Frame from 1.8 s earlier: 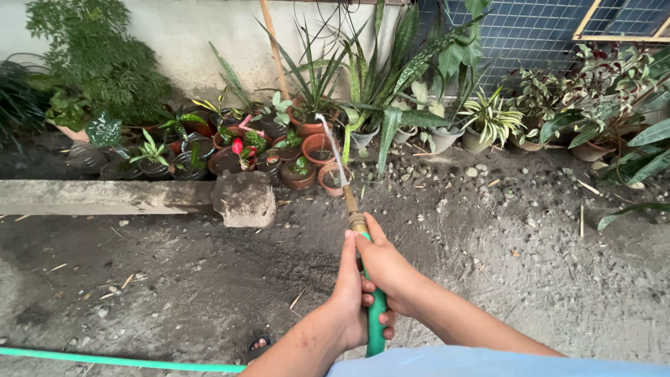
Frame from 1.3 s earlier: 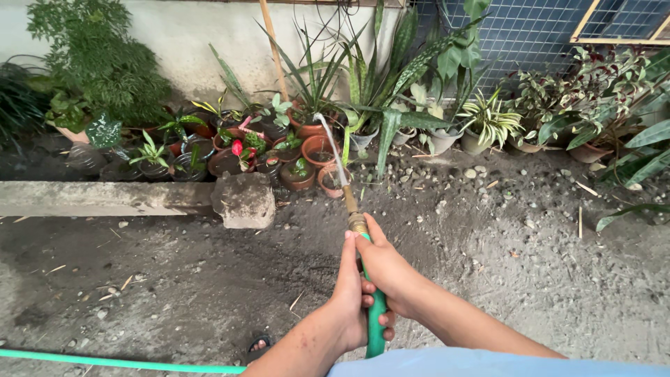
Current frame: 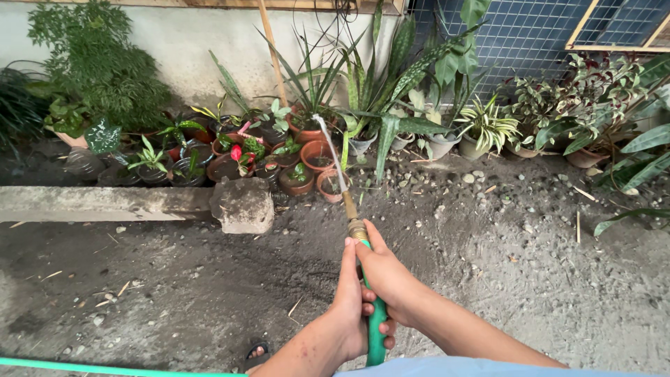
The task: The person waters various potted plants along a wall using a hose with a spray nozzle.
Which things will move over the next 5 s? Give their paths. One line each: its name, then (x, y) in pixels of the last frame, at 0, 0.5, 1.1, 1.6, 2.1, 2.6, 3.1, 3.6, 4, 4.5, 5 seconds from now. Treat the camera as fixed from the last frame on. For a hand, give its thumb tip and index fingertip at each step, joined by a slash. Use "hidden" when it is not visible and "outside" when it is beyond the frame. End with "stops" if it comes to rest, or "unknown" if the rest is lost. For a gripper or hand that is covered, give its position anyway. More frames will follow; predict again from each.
green garden hose with brass nozzle: (362, 244) (363, 242) (362, 241) (360, 238) (355, 247) (355, 254) (356, 240) (354, 230) (345, 214) (333, 176) (315, 136)
left hand: (343, 243)/(363, 296) (344, 242)/(361, 296) (343, 240)/(361, 292) (341, 237)/(361, 287) (336, 248)/(358, 295) (336, 255)/(353, 306) (337, 243)/(351, 294) (336, 231)/(346, 287) (317, 198)/(338, 245) (318, 149)/(344, 186) (319, 133)/(339, 162)
right hand: (357, 244)/(364, 224) (358, 242)/(363, 222) (356, 240)/(360, 221) (353, 238)/(357, 218) (348, 247)/(355, 224) (348, 255)/(357, 233) (352, 243)/(359, 217) (349, 230)/(358, 204) (339, 191)/(331, 189) (328, 145)/(316, 159) (310, 108)/(305, 129)

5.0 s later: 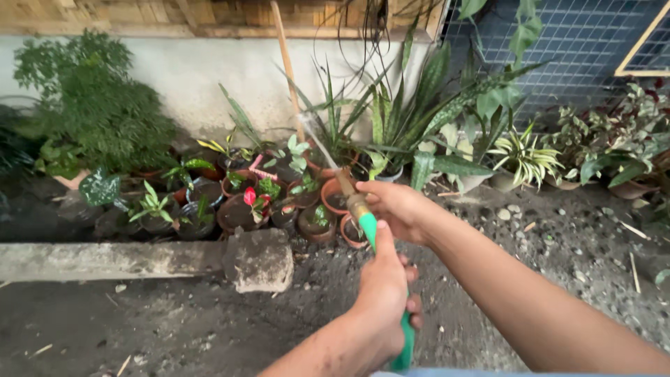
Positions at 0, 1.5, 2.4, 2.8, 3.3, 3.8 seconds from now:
green garden hose with brass nozzle: (368, 224) (362, 261) (371, 264) (379, 272) (378, 280) (381, 282)
left hand: (379, 228)/(403, 263) (370, 264)/(386, 299) (341, 214)/(354, 244) (369, 225)/(359, 256) (369, 231)/(359, 265) (372, 231)/(361, 265)
right hand: (359, 184)/(351, 207) (344, 238)/(345, 238) (346, 235)/(354, 241) (360, 234)/(359, 244) (359, 244)/(351, 252) (360, 244)/(353, 255)

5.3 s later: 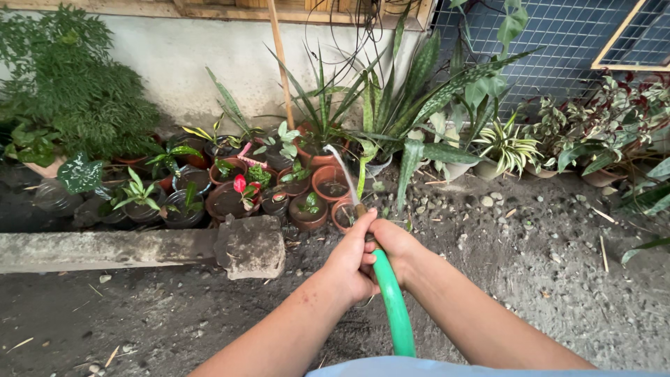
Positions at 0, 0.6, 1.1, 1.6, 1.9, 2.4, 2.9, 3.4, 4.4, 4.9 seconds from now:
green garden hose with brass nozzle: (380, 259) (378, 258) (374, 262) (378, 264) (380, 266) (378, 264) (381, 266) (378, 266) (385, 278) (384, 280)
left hand: (369, 210)/(363, 244) (369, 209)/(360, 242) (365, 214)/(355, 246) (371, 217)/(360, 249) (373, 218)/(362, 250) (371, 217)/(359, 250) (373, 218)/(364, 249) (369, 219)/(359, 253) (368, 233)/(369, 264) (366, 234)/(366, 266)
right hand: (359, 226)/(356, 233) (357, 225)/(358, 234) (351, 228)/(345, 237) (351, 229)/(353, 239) (355, 228)/(353, 239) (355, 229)/(352, 238) (356, 231)/(355, 240) (354, 231)/(354, 240) (360, 248)/(364, 256) (359, 250)/(363, 258)

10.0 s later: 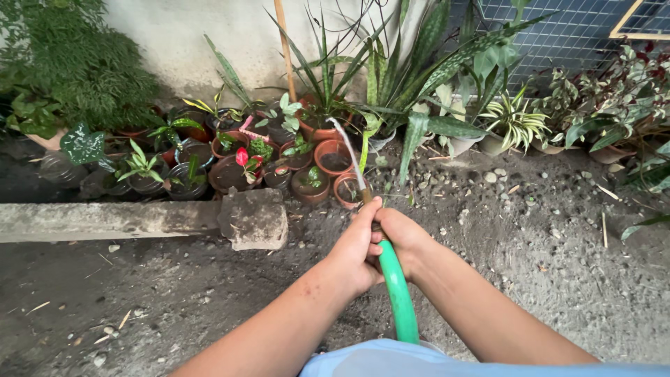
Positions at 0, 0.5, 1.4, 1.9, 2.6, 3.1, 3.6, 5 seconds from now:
green garden hose with brass nozzle: (386, 249) (387, 249) (390, 264) stops
left hand: (375, 199)/(370, 231) (374, 200)/(369, 232) (379, 222)/(372, 250) (378, 227)/(375, 254) stops
right hand: (363, 214)/(358, 222) (363, 214)/(359, 222) (367, 238)/(374, 243) (371, 241)/(378, 247) stops

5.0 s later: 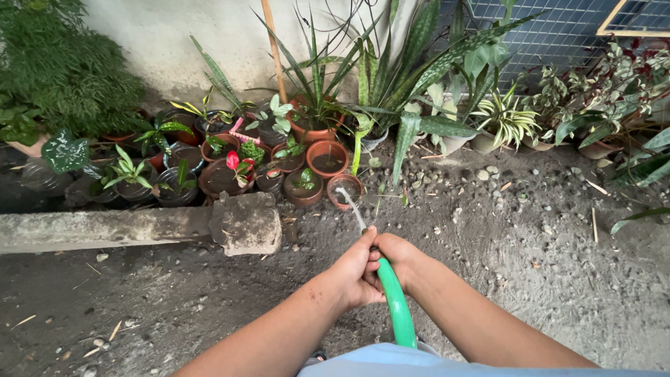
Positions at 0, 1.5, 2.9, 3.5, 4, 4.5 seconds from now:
green garden hose with brass nozzle: (384, 268) (418, 250) (487, 214) (496, 214) (507, 217) (509, 221)
left hand: (371, 227)/(368, 256) (413, 232)/(436, 280) (489, 199)/(521, 240) (487, 197)/(522, 242) (499, 202)/(537, 246) (502, 204)/(540, 252)
right hand: (363, 242)/(370, 249) (388, 218)/(392, 220) (445, 192)/(452, 195) (456, 178)/(459, 193) (473, 190)/(470, 203) (476, 191)/(474, 206)

